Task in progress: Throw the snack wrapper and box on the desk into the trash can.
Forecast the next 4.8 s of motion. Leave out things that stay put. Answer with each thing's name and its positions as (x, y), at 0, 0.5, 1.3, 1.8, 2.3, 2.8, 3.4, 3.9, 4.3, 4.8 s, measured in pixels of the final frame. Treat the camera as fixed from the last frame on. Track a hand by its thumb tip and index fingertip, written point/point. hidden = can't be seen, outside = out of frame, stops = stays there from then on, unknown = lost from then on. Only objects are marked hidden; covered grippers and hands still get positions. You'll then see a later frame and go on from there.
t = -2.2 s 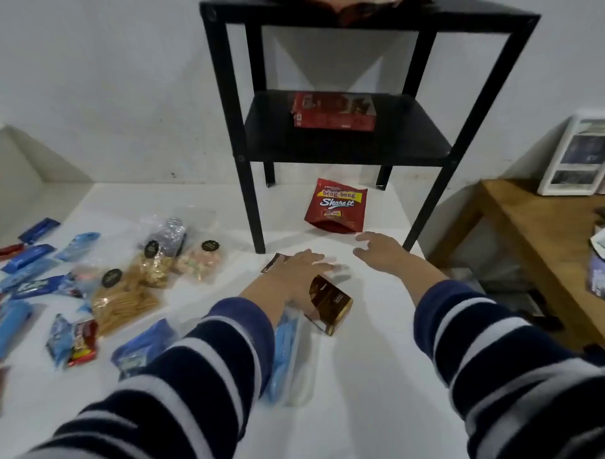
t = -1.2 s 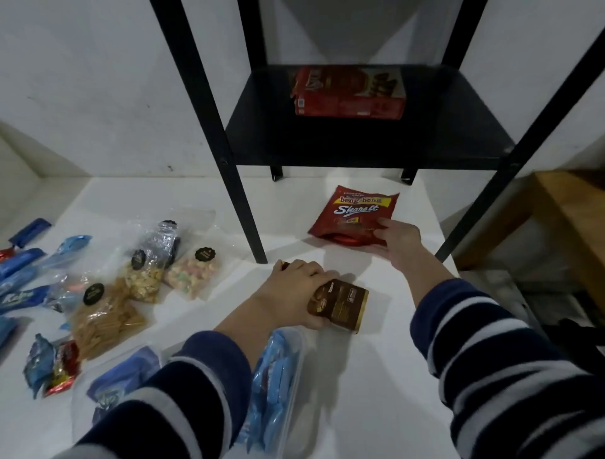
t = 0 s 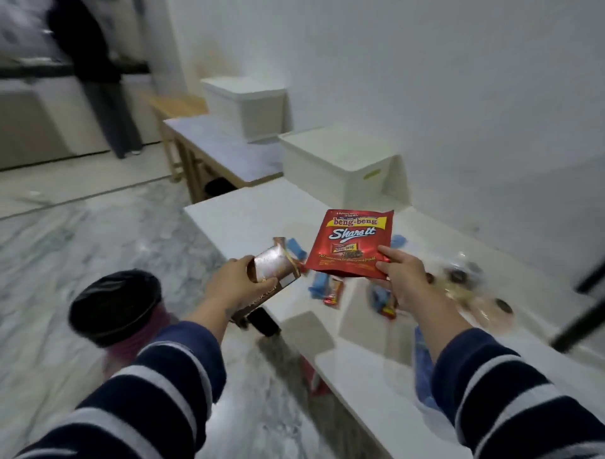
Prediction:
red Beng-Beng Share It pouch: (351, 242) (203, 228) (108, 243) (116, 272) (116, 301) (116, 301) hidden hidden hidden hidden
brown Nextar snack box: (266, 278) (136, 290) (75, 288) (110, 309) (136, 318) stops
left hand: (277, 279)/(260, 263) (149, 270)/(125, 274) (69, 256)/(60, 270) (99, 279)/(92, 294) (100, 285)/(89, 296) (97, 190)/(94, 191) (187, 173)/(198, 170) (303, 231)/(314, 227) (441, 247)/(451, 240) outside
right hand: (376, 264)/(377, 247) (233, 237)/(226, 226) (132, 244)/(128, 242) (130, 272)/(128, 272) (126, 274)/(126, 275) (122, 184)/(125, 185) (210, 177)/(221, 176) (327, 249)/(342, 245) (500, 299)/(515, 298) outside

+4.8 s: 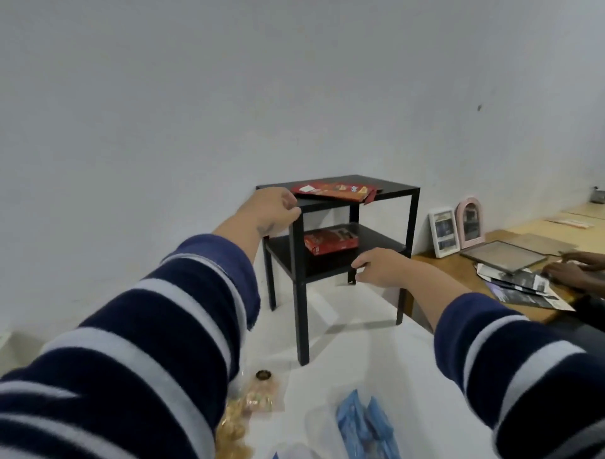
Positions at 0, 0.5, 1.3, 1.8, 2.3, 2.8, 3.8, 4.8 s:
red Beng-Beng pouch with torn strip: (335, 192) (346, 186) (354, 166) (205, 312) hidden hidden hidden hidden
red and white snack box: (331, 240) (331, 239) (348, 244) (314, 290) hidden hidden hidden hidden
left hand: (299, 208)/(296, 203) (366, 205)/(359, 187) (343, 169)/(351, 132) (154, 270)/(96, 214) unknown
right hand: (354, 275)/(352, 265) (336, 243)/(332, 230) (361, 256)/(348, 228) (312, 291)/(302, 234) unknown

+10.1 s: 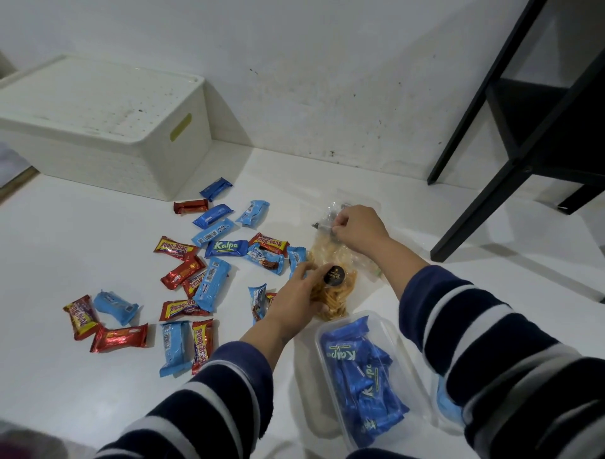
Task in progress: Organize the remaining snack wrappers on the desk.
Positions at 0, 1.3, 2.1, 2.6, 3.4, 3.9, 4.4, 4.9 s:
clear bag of orange crackers: (333, 279) (331, 278) (331, 281) (329, 278) (290, 185) (262, 143) (256, 142) (256, 142)
left hand: (322, 303)/(329, 261) (323, 304)/(325, 259) (339, 244)/(345, 245) (332, 292)/(323, 254) (229, 213)/(226, 195) (235, 207)/(229, 186) (238, 202)/(231, 179) (333, 233)/(318, 200)
right hand: (341, 228)/(336, 233) (371, 245)/(355, 237) (349, 236)/(348, 243) (348, 250)/(353, 226) (297, 174)/(293, 145) (270, 138)/(270, 113) (273, 148)/(266, 134) (347, 192)/(336, 184)

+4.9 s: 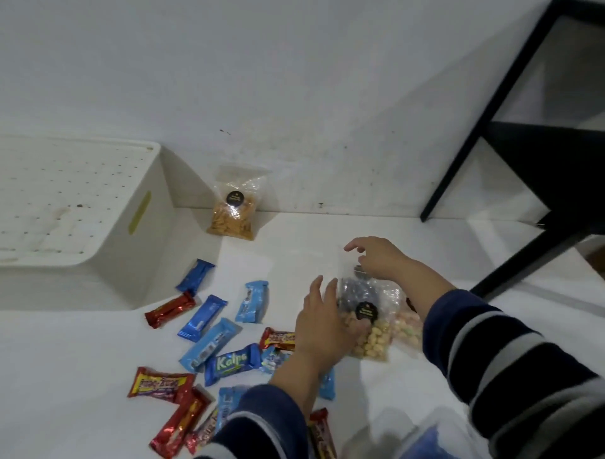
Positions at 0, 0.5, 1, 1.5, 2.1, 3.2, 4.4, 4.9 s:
clear bag of pale nuts: (370, 327) (371, 323) (363, 351) (366, 361) (366, 363) (367, 365) (373, 374) (375, 375)
left hand: (367, 317)/(334, 275) (377, 362)/(357, 293) (370, 392)/(347, 319) (372, 400)/(347, 328) (373, 401)/(349, 329) (374, 399)/(347, 330) (380, 339)/(374, 338) (377, 328)/(384, 338)
right hand: (362, 257)/(344, 247) (404, 282)/(386, 279) (405, 320)/(399, 315) (392, 325)/(393, 330) (385, 318)/(389, 327) (369, 311)/(365, 317) (398, 329)/(382, 322) (395, 323)/(393, 331)

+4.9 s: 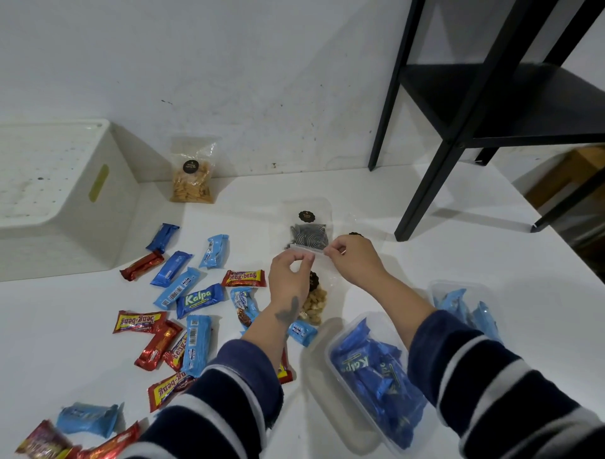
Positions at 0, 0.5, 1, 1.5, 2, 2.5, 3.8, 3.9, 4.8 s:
clear bag of pale nuts: (312, 290) (307, 283) (283, 226) (229, 172) stops
clear bag of dark seeds: (308, 229) (308, 229) (308, 229) (308, 229) (308, 229) (308, 229) (319, 280) (320, 281) (321, 286)
left hand: (310, 252)/(316, 259) (293, 294)/(293, 264) (247, 247)/(234, 225) (246, 250)/(229, 214) (247, 251)/(230, 214) (304, 226)/(277, 209) (308, 302)/(298, 248) (308, 304)/(299, 249) (308, 309)/(304, 253)
right hand: (325, 247)/(325, 254) (319, 287)/(315, 259) (300, 220)/(286, 192) (246, 174)/(236, 150) (249, 179)/(246, 152) (312, 191)/(304, 185) (356, 239)/(349, 234) (358, 237)/(349, 235) (336, 233)/(333, 236)

